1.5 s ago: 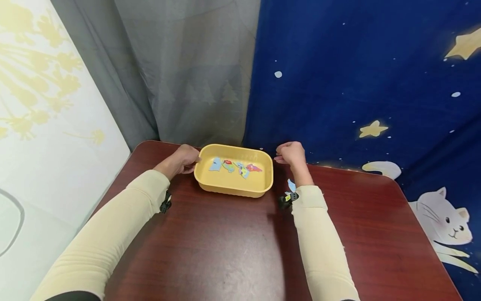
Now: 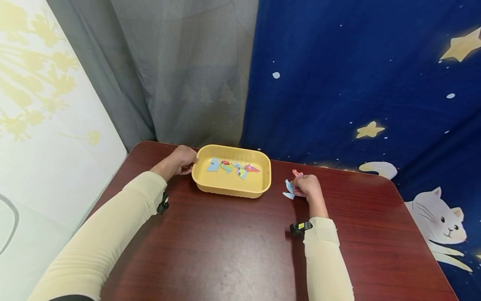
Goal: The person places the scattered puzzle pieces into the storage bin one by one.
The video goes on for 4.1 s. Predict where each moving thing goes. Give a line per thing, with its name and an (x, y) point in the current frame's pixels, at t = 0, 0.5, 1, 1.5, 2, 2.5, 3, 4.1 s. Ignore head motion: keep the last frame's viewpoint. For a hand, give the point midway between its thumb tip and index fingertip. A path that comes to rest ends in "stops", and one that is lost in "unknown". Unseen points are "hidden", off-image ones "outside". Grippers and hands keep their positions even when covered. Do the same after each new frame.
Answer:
larger light blue puzzle piece: (289, 186) (289, 185) (289, 184) (293, 180) (291, 170) (283, 166) (278, 164) (258, 167)
right hand: (289, 184) (287, 188) (287, 188) (292, 179) (291, 166) (284, 161) (277, 159) (259, 164)

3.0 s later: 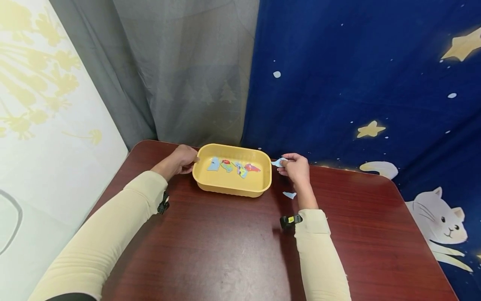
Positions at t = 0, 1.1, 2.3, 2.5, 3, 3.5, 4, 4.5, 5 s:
larger light blue puzzle piece: (279, 163) (259, 166) (225, 171) (218, 174) (211, 177) stops
right hand: (278, 159) (260, 163) (224, 171) (218, 173) (210, 176) (213, 173) (237, 155) (266, 148) (289, 149)

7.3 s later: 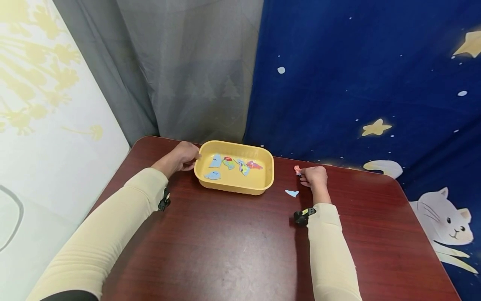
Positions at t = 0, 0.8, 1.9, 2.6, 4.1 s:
red-orange puzzle piece: (298, 170) (292, 162) (276, 163) (257, 167) (231, 178)
right hand: (298, 171) (294, 162) (276, 161) (255, 164) (230, 177)

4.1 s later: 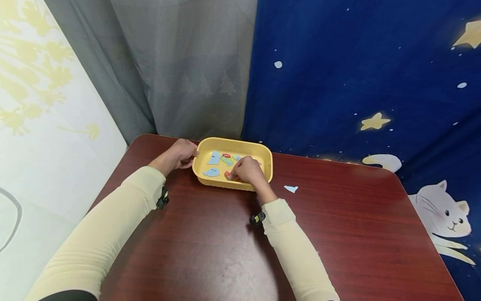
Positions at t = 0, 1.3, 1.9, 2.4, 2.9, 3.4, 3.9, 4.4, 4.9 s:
small light blue triangular puzzle piece: (291, 189) (291, 189) (291, 189) (286, 188) hidden hidden hidden (289, 168) (285, 164)
right hand: (229, 174) (281, 163) (284, 181) (283, 188) (281, 190) (283, 191) (287, 180) (286, 168) (282, 162)

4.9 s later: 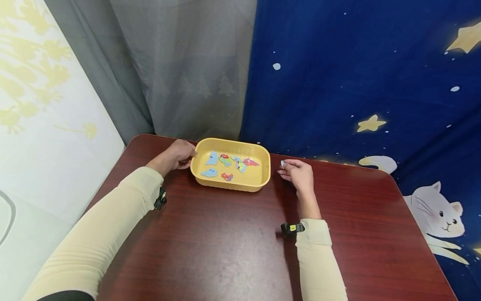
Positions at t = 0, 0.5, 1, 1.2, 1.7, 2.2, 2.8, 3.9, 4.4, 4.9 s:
small light blue triangular puzzle piece: (283, 165) (286, 163) (279, 162) (275, 163) (276, 158) (269, 157) (259, 158) (249, 167) (244, 172) (240, 177)
right hand: (280, 162) (281, 164) (274, 163) (270, 163) (272, 157) (266, 155) (258, 156) (243, 163) (241, 168) (237, 174)

